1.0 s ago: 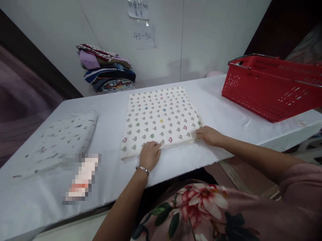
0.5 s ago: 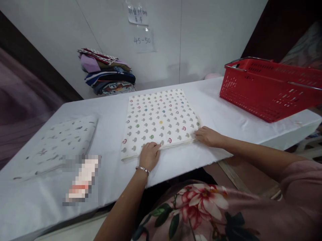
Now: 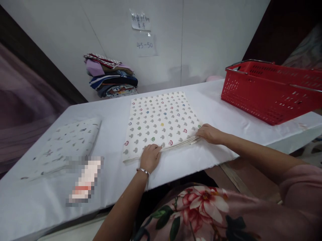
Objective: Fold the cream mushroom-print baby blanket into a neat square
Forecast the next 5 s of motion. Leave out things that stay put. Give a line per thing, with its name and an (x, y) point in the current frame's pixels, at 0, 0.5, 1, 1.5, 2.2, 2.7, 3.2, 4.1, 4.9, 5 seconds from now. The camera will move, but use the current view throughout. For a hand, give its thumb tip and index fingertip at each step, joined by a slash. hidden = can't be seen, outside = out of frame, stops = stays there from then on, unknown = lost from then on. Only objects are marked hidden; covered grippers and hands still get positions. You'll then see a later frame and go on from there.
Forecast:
left hand: (159, 152)/(163, 148) (158, 152)/(162, 148) (158, 152)/(162, 148) (159, 152)/(162, 148) (159, 152)/(163, 149) (158, 152)/(162, 149) (160, 153)/(162, 150) (198, 134)/(198, 126) (195, 120)/(196, 118) (194, 118)/(196, 117)
right hand: (200, 136)/(198, 139) (199, 136)/(197, 139) (195, 125)/(190, 127) (198, 138)/(196, 139) (200, 140)/(195, 140) (202, 137)/(197, 139) (201, 139)/(197, 141) (202, 141)/(197, 141) (207, 138)/(199, 133) (209, 129)/(202, 126)

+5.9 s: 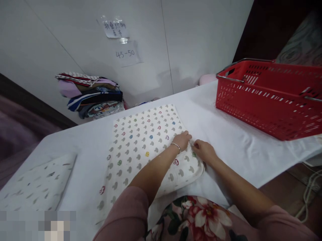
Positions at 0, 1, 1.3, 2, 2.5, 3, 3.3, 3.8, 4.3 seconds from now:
left hand: (188, 140)/(190, 140) (189, 138)/(192, 138) (188, 139)/(191, 139) (187, 139)/(189, 140) (191, 139)/(192, 140) (191, 138)/(191, 139) (190, 134)/(189, 136) (188, 134)/(188, 135) (184, 139)/(188, 137)

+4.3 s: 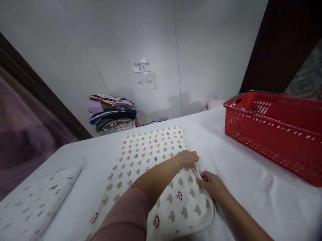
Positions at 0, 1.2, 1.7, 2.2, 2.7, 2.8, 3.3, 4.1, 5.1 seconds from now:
left hand: (191, 166)/(196, 164) (188, 145)/(184, 140) (202, 202)/(200, 182) (204, 213)/(205, 197) (213, 218)/(210, 207) (210, 212)/(209, 207) (201, 204)/(202, 207) (210, 215)/(210, 204) (212, 212)/(210, 208)
right hand: (199, 180)/(201, 182) (202, 177)/(205, 181) (201, 176)/(204, 179) (201, 176)/(204, 177) (209, 193)/(210, 199) (210, 197)/(211, 202) (214, 201)/(211, 190) (215, 199)/(215, 201) (212, 201)/(216, 206)

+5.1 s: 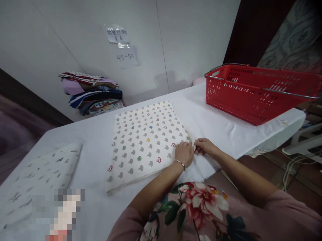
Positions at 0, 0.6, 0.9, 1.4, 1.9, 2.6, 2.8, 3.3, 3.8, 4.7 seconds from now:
left hand: (193, 148)/(192, 148) (190, 146)/(192, 149) (189, 145)/(191, 146) (195, 152)/(193, 148) (188, 158)/(191, 149) (163, 169)/(167, 163) (148, 175)/(152, 168) (114, 192)/(123, 179) (106, 195)/(118, 181) (158, 131)/(155, 127)
right hand: (193, 143)/(196, 145) (193, 143)/(195, 146) (194, 143)/(195, 146) (191, 144)/(194, 145) (194, 144)/(193, 138) (195, 148)/(192, 145) (196, 148)/(193, 146) (195, 151)/(189, 145) (186, 164)/(178, 155) (175, 115)/(176, 115)

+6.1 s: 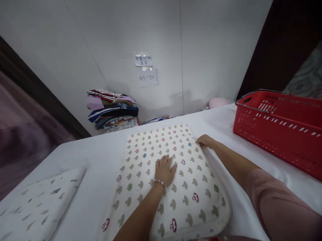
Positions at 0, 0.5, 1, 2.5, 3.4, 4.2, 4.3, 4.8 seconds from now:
cream mushroom-print baby blanket: (161, 171) (163, 174) (163, 173) (164, 175) (164, 175) (169, 176) (167, 175) (166, 174)
left hand: (175, 166)/(172, 159) (162, 151)/(158, 146) (161, 151)/(157, 147) (162, 151)/(158, 147) (156, 150)/(153, 146) (134, 139)/(130, 141) (135, 138)/(131, 140) (134, 137)/(127, 135)

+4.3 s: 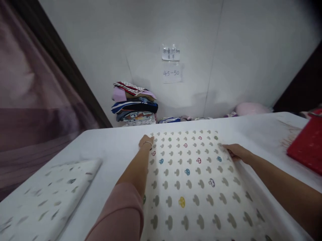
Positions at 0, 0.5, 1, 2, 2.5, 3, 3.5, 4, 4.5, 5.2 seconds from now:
cream mushroom-print baby blanket: (186, 189) (185, 188) (184, 188) (184, 188) (184, 187) (183, 188) (184, 196) (188, 206) (186, 205) (185, 203)
right hand: (220, 146)/(226, 151) (219, 146)/(224, 149) (213, 133)/(214, 134) (192, 139)/(192, 132) (183, 142)/(184, 135) (203, 164)/(202, 155) outside/(250, 226) outside outside outside

